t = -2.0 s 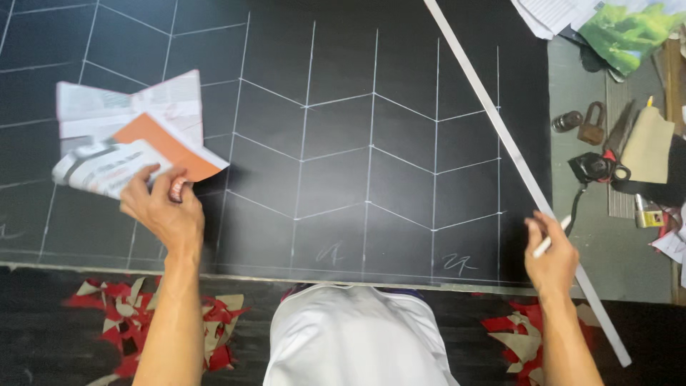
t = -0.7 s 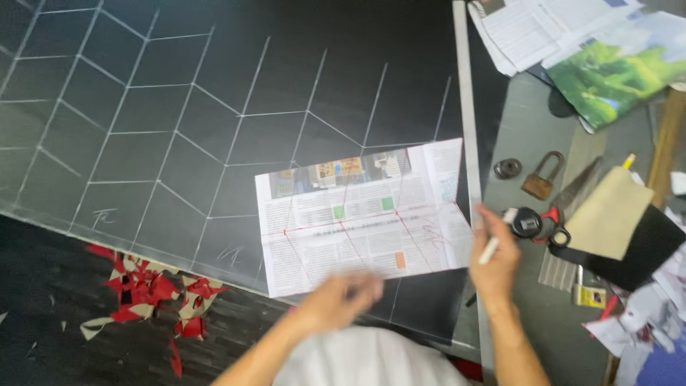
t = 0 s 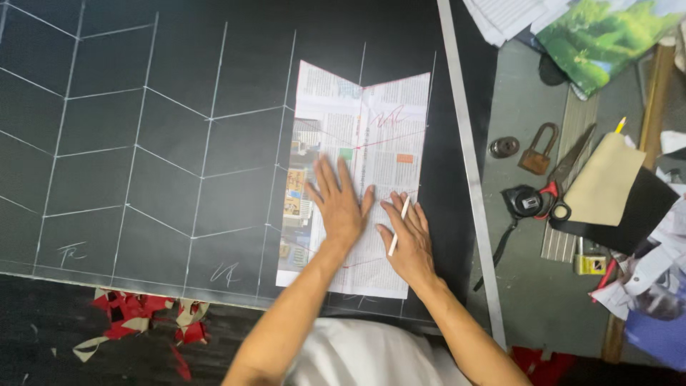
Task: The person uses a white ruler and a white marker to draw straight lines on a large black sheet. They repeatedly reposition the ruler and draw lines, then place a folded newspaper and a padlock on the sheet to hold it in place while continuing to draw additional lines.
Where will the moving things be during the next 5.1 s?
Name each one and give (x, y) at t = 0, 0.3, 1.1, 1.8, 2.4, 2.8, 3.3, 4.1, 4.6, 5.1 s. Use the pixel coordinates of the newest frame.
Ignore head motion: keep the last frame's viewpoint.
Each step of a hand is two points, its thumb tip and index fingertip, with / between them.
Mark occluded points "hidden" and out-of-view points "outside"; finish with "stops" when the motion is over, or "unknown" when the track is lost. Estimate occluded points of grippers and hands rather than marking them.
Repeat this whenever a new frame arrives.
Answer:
white marker: (399, 226) (396, 222) (404, 218) (405, 176) (405, 173) (404, 173) (404, 174) (400, 173) (399, 170) (370, 213)
notched newspaper template: (355, 182) (356, 179) (358, 185) (354, 184) (350, 180) (351, 181) (352, 183) (346, 182) (343, 178) (344, 157)
left hand: (373, 187)/(342, 157) (369, 173)/(356, 138) (367, 169)/(362, 143) (363, 170)/(362, 139) (363, 171)/(361, 137) (363, 170)/(361, 137) (362, 165)/(359, 137) (355, 148)/(347, 93) (351, 145)/(344, 91) (352, 126)/(344, 69)
right hand: (380, 226)/(385, 202) (377, 222)/(383, 198) (383, 218)/(388, 195) (385, 178)/(390, 155) (384, 175)/(389, 153) (384, 176)/(389, 153) (383, 177)/(387, 154) (380, 174)/(385, 151) (379, 173)/(383, 150) (349, 220)/(350, 194)

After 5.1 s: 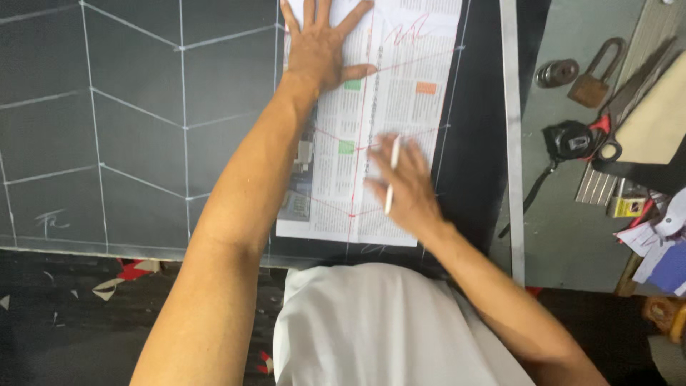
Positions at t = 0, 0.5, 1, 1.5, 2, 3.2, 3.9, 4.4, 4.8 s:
white marker: (392, 175) (380, 200) (384, 201) (385, 199) (486, 153) (449, 49) (591, 99) (381, 177) (474, 229)
notched newspaper template: (362, 113) (366, 108) (366, 110) (366, 111) (364, 121) (355, 118) (363, 150) stops
rusty padlock: (595, 76) (595, 76) (595, 76) (595, 76) (595, 76) (595, 76) (434, 118) (332, 145) (362, 167)
left hand: (373, 74)/(366, 1) (375, 72)/outside (377, 79)/outside (378, 78)/outside (378, 84)/(367, 1) (366, 81)/outside (342, 52)/(348, 5) (334, 53)/(334, 5) (330, 29)/outside
right hand: (368, 183)/(371, 153) (355, 219)/(356, 181) (360, 220)/(359, 178) (360, 219)/(358, 176) (458, 155)/(465, 124) (414, 70)/(420, 30) (540, 95)/(571, 68) (364, 188)/(349, 169) (499, 235)/(506, 230)

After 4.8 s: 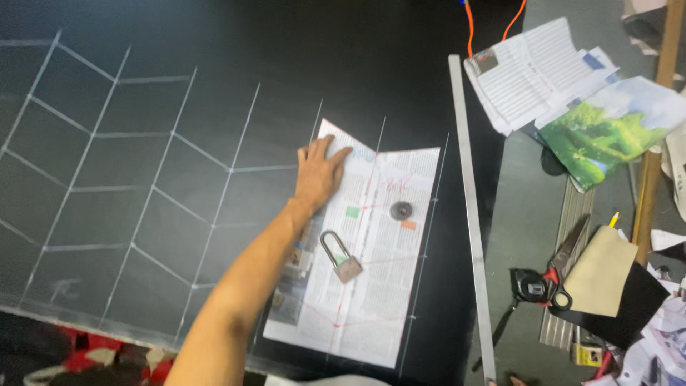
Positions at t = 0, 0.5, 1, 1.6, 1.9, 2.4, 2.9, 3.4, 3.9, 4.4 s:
long white ruler: (475, 236) (478, 236) (475, 200) (356, 138) (347, 129) (337, 122) (337, 124) (339, 124) (335, 118) (334, 115)
white marker: (455, 340) outside (574, 378) (460, 183) (461, 183) (465, 194) (465, 198) (464, 196) (476, 174) (409, 160)
left hand: (341, 164)/(349, 147) (327, 158)/(337, 145) (323, 150)/(325, 138) (314, 152)/(292, 115) (313, 145)/(284, 89) (311, 143)/(283, 87) (311, 145)/(283, 89) (311, 144)/(282, 88) (310, 141)/(283, 84) (310, 139)/(280, 79)
right hand: (482, 349)/(489, 345) (493, 349)/(500, 347) (521, 350)/(538, 342) (430, 190)/(435, 173) (433, 189)/(440, 173) (442, 188)/(444, 181) (441, 189)/(443, 183) (441, 191)/(442, 183) (477, 160)/(457, 149) (398, 161)/(391, 148)

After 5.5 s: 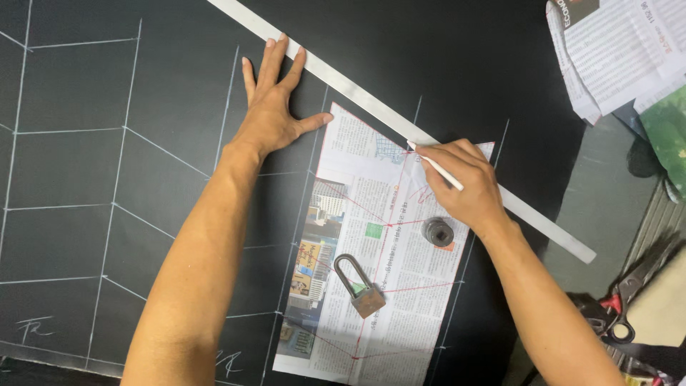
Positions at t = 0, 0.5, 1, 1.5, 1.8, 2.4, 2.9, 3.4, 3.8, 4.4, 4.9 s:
long white ruler: (362, 99) (355, 91) (356, 97) (372, 114) (374, 116) (374, 128) (346, 152) (326, 151) (322, 150) (323, 145) (324, 144)
white marker: (436, 166) (348, 109) (426, 163) (507, 161) (556, 214) (607, 197) (551, 121) (554, 126) (560, 138) (545, 144) (551, 147)
left hand: (331, 129)/(303, 52) (332, 130)/(304, 54) (332, 130)/(304, 58) (333, 137)/(307, 68) (332, 138)/(307, 67) (315, 115)/(309, 109) (305, 179)/(296, 160) (309, 169)/(298, 144) (309, 164)/(300, 139) (327, 157)/(327, 138) (330, 155)/(330, 136)
right hand: (428, 165)/(420, 149) (341, 109)/(334, 94) (416, 160)/(411, 146) (479, 168)/(477, 144) (514, 216)/(527, 196) (549, 203)/(556, 193) (515, 128)/(519, 114) (519, 130)/(524, 116) (514, 148)/(531, 121) (499, 158)/(520, 127) (505, 156)/(523, 134)

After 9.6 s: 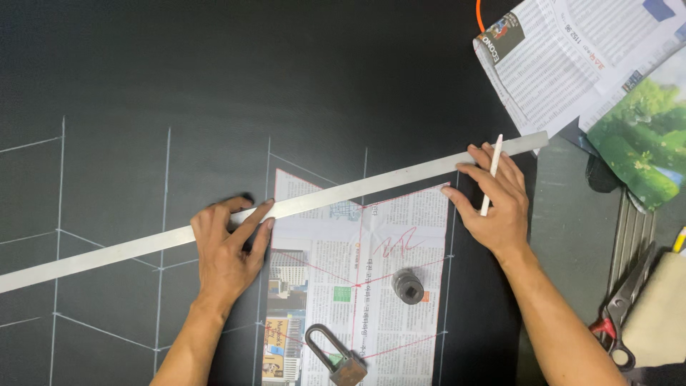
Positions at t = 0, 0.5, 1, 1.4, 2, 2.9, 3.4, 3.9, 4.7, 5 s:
long white ruler: (266, 212) (265, 212) (264, 210) (264, 212) (265, 213) (263, 213) (261, 209) (266, 206) (271, 199) (265, 202)
white marker: (492, 175) (492, 176) (493, 175) (490, 175) (492, 175) (492, 173) (491, 170) (522, 173) (400, 206) (403, 201)
left hand: (271, 224)/(270, 204) (272, 225)/(271, 204) (307, 217)/(296, 194) (360, 216)/(341, 188) (348, 209)/(344, 190) (339, 211)/(341, 188) (355, 179)/(401, 141) (363, 180)/(426, 160) (365, 191)/(422, 159) (375, 182)/(423, 157)
right hand: (447, 192)/(460, 169) (447, 192)/(460, 169) (446, 191)/(460, 168) (444, 192)/(458, 169) (446, 191)/(460, 169) (445, 189)/(459, 166) (443, 187)/(459, 163) (504, 171)/(493, 151) (384, 205)/(377, 189) (391, 202)/(385, 188)

